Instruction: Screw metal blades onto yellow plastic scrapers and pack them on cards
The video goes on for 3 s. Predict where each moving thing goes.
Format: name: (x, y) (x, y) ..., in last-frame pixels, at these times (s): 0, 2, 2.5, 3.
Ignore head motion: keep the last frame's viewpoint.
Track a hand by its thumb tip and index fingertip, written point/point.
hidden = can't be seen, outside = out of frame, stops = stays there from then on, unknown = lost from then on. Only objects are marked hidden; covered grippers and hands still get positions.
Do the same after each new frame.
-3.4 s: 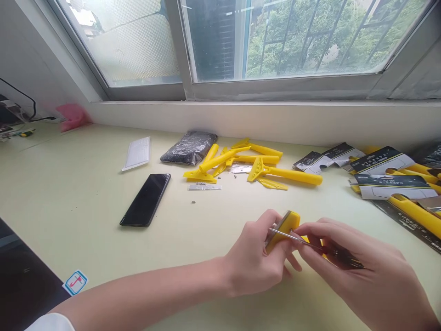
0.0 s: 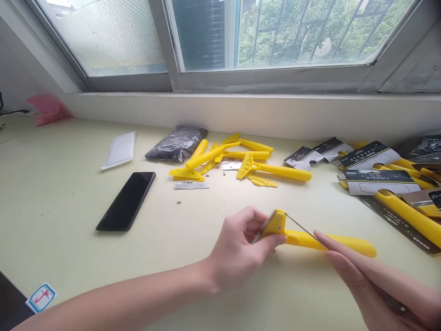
yellow plastic scraper with metal blade: (314, 241) (314, 201) (321, 226) (304, 300)
small metal screw: (279, 227) hidden (268, 214) (282, 241)
left hand: (288, 236)/(273, 232) (274, 229)/(249, 234) (284, 222)/(265, 220) (288, 251)/(286, 247)

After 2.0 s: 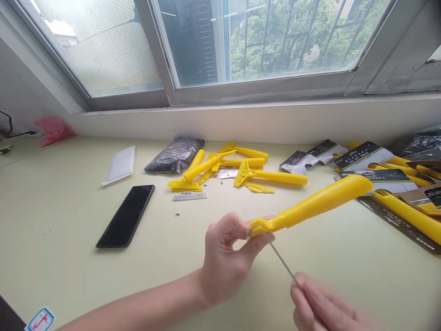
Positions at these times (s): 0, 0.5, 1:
yellow plastic scraper with metal blade: (307, 208) (315, 232) (302, 313)
small metal screw: hidden (264, 223) (278, 250)
left hand: (270, 238)/(246, 244) (279, 230)/(262, 228) (284, 261)/(283, 257)

